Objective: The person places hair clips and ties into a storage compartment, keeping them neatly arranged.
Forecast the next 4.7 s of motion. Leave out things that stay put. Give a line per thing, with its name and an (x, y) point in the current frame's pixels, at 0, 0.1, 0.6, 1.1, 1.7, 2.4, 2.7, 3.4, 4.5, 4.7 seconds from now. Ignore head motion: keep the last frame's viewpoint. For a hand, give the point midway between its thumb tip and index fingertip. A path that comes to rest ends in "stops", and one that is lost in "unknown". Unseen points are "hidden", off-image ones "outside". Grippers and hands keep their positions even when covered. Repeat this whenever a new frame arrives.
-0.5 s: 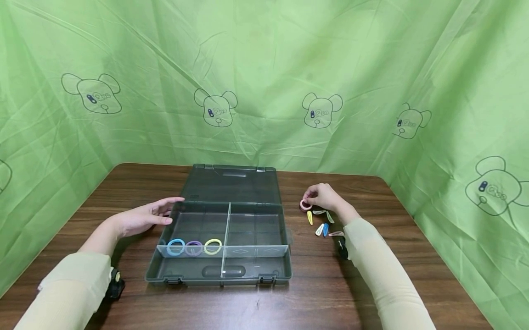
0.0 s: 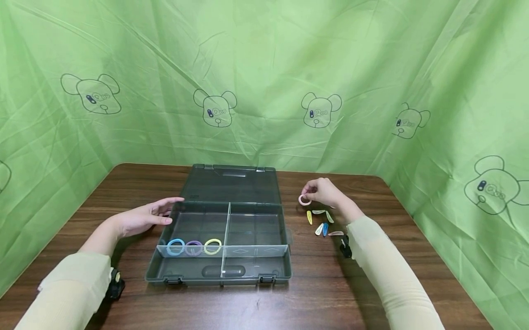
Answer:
pink hair tie: (305, 200) (304, 199) (301, 194) (289, 187) (267, 179) (237, 182) (223, 187) (199, 200) (184, 226) (185, 226)
right hand: (302, 197) (302, 196) (298, 191) (287, 183) (265, 175) (233, 178) (221, 183) (196, 197) (180, 221) (180, 222)

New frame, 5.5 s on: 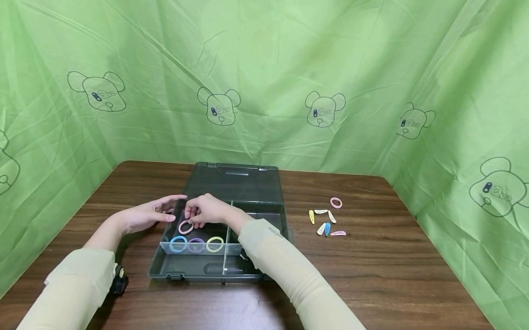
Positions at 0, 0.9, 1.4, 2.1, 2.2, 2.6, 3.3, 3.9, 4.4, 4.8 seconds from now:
right hand: (185, 222) (184, 226) (190, 226) (211, 219) (217, 217) (238, 208) (284, 201) (319, 193) (333, 191) (337, 192)

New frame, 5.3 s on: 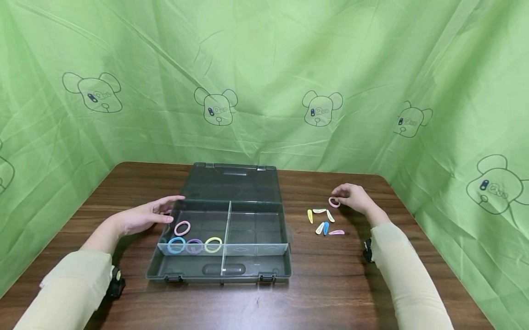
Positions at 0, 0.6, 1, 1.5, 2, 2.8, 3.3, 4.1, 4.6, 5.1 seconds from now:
pink hair tie: (334, 203) (334, 202) (333, 204) (333, 205) (331, 205) (321, 196) (313, 190) (289, 179) (264, 176) (235, 179)
right hand: (335, 198) (334, 201) (334, 202) (332, 202) (330, 202) (320, 192) (311, 186) (287, 175) (260, 170) (231, 173)

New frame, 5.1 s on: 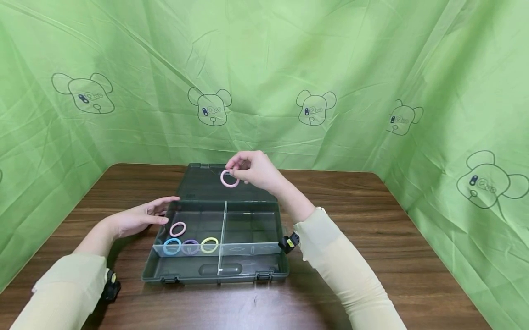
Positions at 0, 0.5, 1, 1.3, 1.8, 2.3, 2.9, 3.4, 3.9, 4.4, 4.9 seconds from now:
pink hair tie: (230, 179) (205, 192) (195, 207) (193, 215) (193, 228) stops
right hand: (226, 172) (202, 186) (191, 201) (189, 210) (190, 222) (189, 226) (186, 223) (191, 218) (205, 216) (228, 211) (257, 209)

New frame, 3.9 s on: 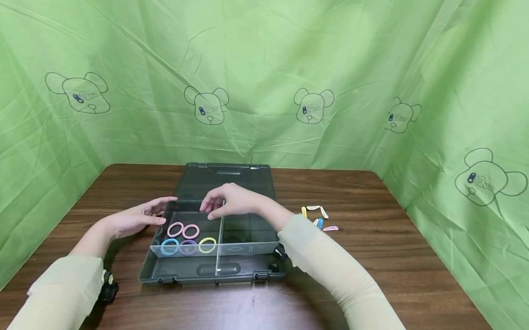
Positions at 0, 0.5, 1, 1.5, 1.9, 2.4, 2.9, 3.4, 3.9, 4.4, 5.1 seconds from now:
white snap hair clip: (316, 222) (316, 222) (316, 222) (316, 222) (316, 222) (316, 222) (316, 222) (312, 225) (312, 224) (306, 218) (287, 212)
right hand: (202, 217) (225, 211) (255, 209) (291, 212) (308, 217) (315, 221) (312, 225) (311, 228) (312, 227) (306, 221) (286, 214)

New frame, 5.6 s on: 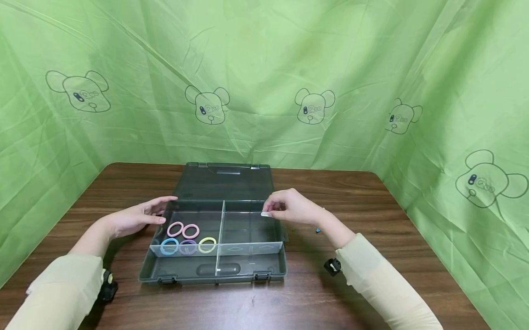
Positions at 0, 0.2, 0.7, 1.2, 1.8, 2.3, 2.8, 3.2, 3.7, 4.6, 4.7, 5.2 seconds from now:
white snap hair clip: (268, 214) (260, 217) (242, 227) (234, 236) (233, 242) stops
right hand: (265, 215) (257, 218) (239, 227) (230, 237) (230, 241) (229, 242) (234, 237) (244, 233) (261, 230) (308, 230) (312, 230) (326, 227)

